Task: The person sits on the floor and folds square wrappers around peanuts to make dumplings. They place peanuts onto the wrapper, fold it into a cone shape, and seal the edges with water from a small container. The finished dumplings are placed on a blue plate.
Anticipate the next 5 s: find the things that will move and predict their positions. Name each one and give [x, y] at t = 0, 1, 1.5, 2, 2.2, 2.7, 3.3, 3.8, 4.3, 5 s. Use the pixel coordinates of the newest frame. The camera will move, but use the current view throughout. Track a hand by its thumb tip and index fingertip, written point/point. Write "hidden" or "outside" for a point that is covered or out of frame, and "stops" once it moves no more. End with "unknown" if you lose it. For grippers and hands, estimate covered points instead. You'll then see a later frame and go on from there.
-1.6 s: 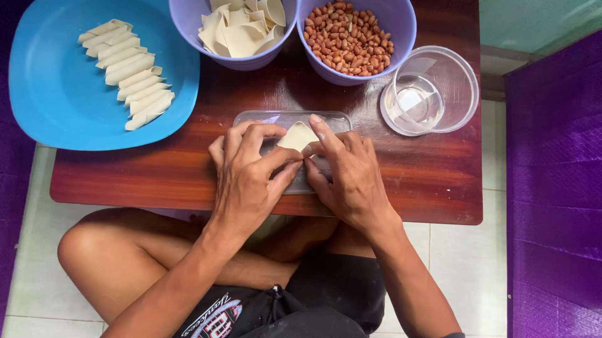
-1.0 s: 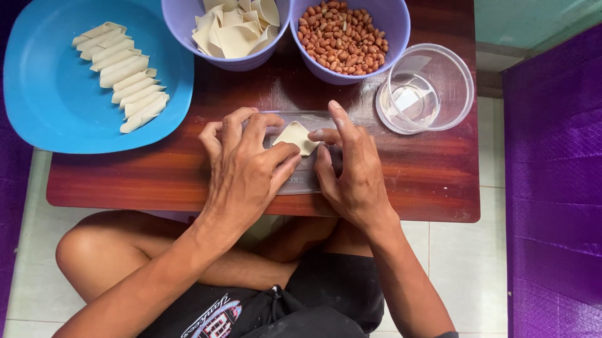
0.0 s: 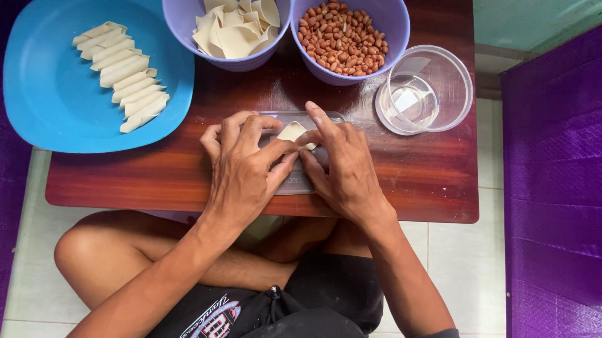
rolled dough wrapper: [295, 137] [293, 142] [294, 142] [293, 141] [295, 141] [292, 138] [285, 139] [303, 134] [306, 141] [357, 140]
left hand: [294, 153]/[292, 151] [292, 155]/[287, 154] [291, 154]/[288, 151] [290, 152]/[284, 149] [288, 150]/[285, 148] [283, 147]/[280, 145] [273, 138]/[265, 131] [298, 143]/[311, 142] [306, 136]/[311, 142] [361, 144]/[353, 150]
right hand: [305, 152]/[312, 104] [303, 156]/[305, 111] [304, 151]/[311, 106] [301, 153]/[303, 106] [298, 151]/[298, 107] [295, 147]/[292, 104] [291, 141]/[288, 99] [303, 140]/[338, 107] [352, 136]/[395, 102] [365, 159]/[426, 119]

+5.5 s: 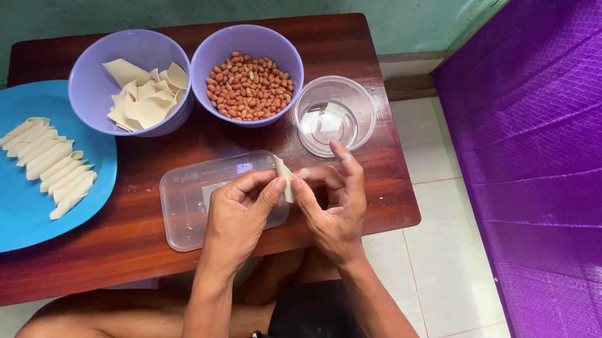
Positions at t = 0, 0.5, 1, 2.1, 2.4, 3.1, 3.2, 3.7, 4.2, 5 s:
rolled dough wrapper: [284, 178] [285, 181] [283, 182] [299, 162] [298, 152] [294, 148] [291, 149] [283, 158] [270, 173] [262, 181]
left hand: [288, 178]/[293, 174] [289, 183]/[290, 177] [287, 183]/[288, 181] [302, 164]/[301, 159] [305, 155]/[301, 150] [297, 147]/[296, 150] [296, 148]/[295, 152] [288, 157]/[287, 159] [270, 173]/[272, 172] [264, 182]/[266, 181]
right hand: [296, 183]/[336, 140] [296, 182]/[334, 138] [293, 183]/[329, 140] [317, 171]/[323, 145] [349, 133]/[342, 117] [342, 137]/[331, 140] [354, 136]/[331, 136] [330, 151]/[335, 155] [297, 186]/[281, 179] [294, 193]/[275, 194]

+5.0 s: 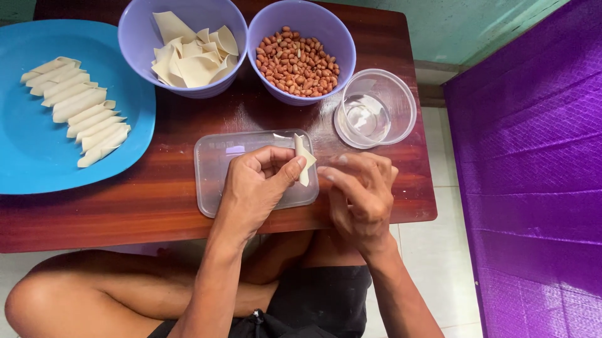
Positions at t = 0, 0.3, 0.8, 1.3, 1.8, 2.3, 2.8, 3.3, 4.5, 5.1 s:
rolled dough wrapper: [304, 159] [303, 161] [298, 165] [239, 167] [43, 129] [12, 52] [17, 51] [32, 64] stops
left hand: [308, 159]/[306, 160] [307, 161]/[305, 159] [305, 170]/[297, 161] [254, 174]/[243, 163] [26, 131]/[30, 127] outside outside outside [255, 186]/[220, 137] [258, 194]/[238, 149]
right hand: [336, 173]/[320, 172] [325, 173]/[330, 148] [313, 182]/[327, 152] [245, 181]/[248, 154] [32, 135]/outside [19, 52]/outside [23, 48]/outside [20, 56]/outside [269, 198]/[288, 154] [264, 201]/[274, 156]

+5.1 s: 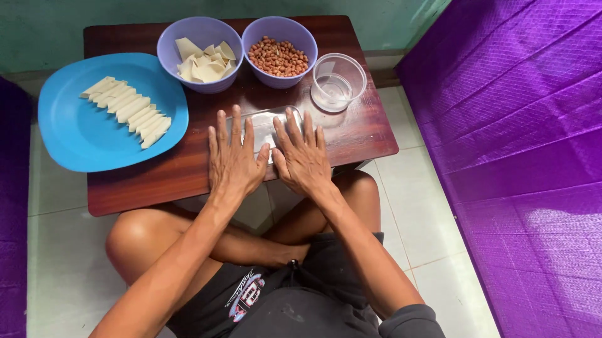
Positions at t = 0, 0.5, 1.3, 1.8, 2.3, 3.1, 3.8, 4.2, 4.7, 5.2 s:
flat square dough wrapper: hidden hidden hidden hidden hidden hidden [213, 69] [258, 94] [274, 134] [270, 126]
left hand: [269, 146]/[249, 120] [267, 152]/[258, 126] [261, 152]/[259, 125] [267, 148]/[249, 120] [266, 150]/[250, 123] [263, 144]/[248, 116] [216, 75]/[215, 73] [253, 79]/[250, 85] [268, 114]/[268, 103] [253, 111]/[254, 97]
right hand: [273, 152]/[275, 120] [274, 157]/[269, 131] [272, 155]/[267, 128] [275, 155]/[274, 130] [274, 155]/[277, 139] [269, 142]/[269, 113] [253, 83]/[250, 99] [292, 99]/[286, 92] [284, 116]/[284, 96] [283, 113]/[286, 93]

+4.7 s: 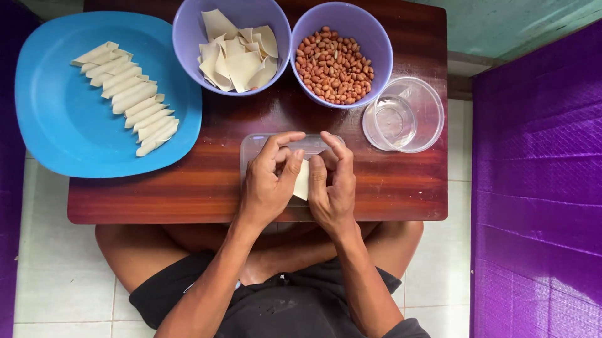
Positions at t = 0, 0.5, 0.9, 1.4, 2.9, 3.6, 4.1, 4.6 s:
flat square dough wrapper: [300, 179] [297, 170] [294, 174] [296, 157] [299, 160] [294, 161] [293, 160] [297, 179]
left hand: [299, 152]/[303, 135] [279, 148]/[286, 127] [285, 152]/[292, 131] [278, 145]/[287, 126] [301, 160]/[303, 152] [289, 146]/[304, 148] [279, 147]/[285, 117] [298, 156]/[297, 128]
right hand: [319, 158]/[326, 132] [319, 154]/[331, 126] [314, 148]/[326, 125] [315, 147]/[338, 118] [311, 158]/[352, 124] [312, 151]/[342, 122] [311, 151]/[339, 122] [309, 151]/[337, 123]

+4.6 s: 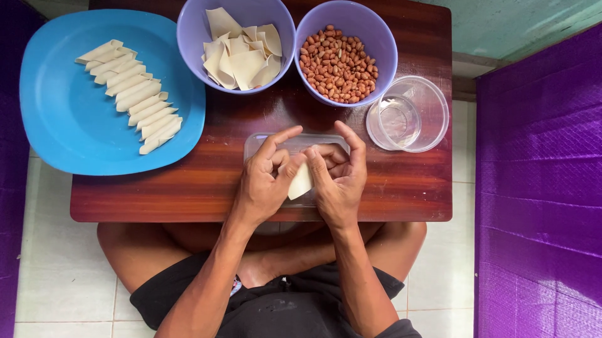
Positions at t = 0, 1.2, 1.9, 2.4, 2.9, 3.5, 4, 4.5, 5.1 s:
flat square dough wrapper: [300, 179] [296, 160] [297, 166] [300, 165] [301, 164] [298, 163] [300, 160] [303, 160] [298, 165]
left hand: [301, 157]/[300, 128] [286, 145]/[298, 142] [285, 148]/[302, 138] [308, 165]/[304, 137] [311, 167]/[308, 141] [304, 159]/[296, 145] [289, 146]/[294, 145] [293, 152]/[292, 149] [300, 158]/[299, 151]
right hand: [312, 152]/[340, 123] [315, 155]/[345, 127] [301, 158]/[334, 123] [321, 152]/[338, 123] [326, 153]/[344, 126] [317, 154]/[332, 124] [305, 158]/[328, 124] [314, 156]/[342, 127] [319, 154]/[341, 128]

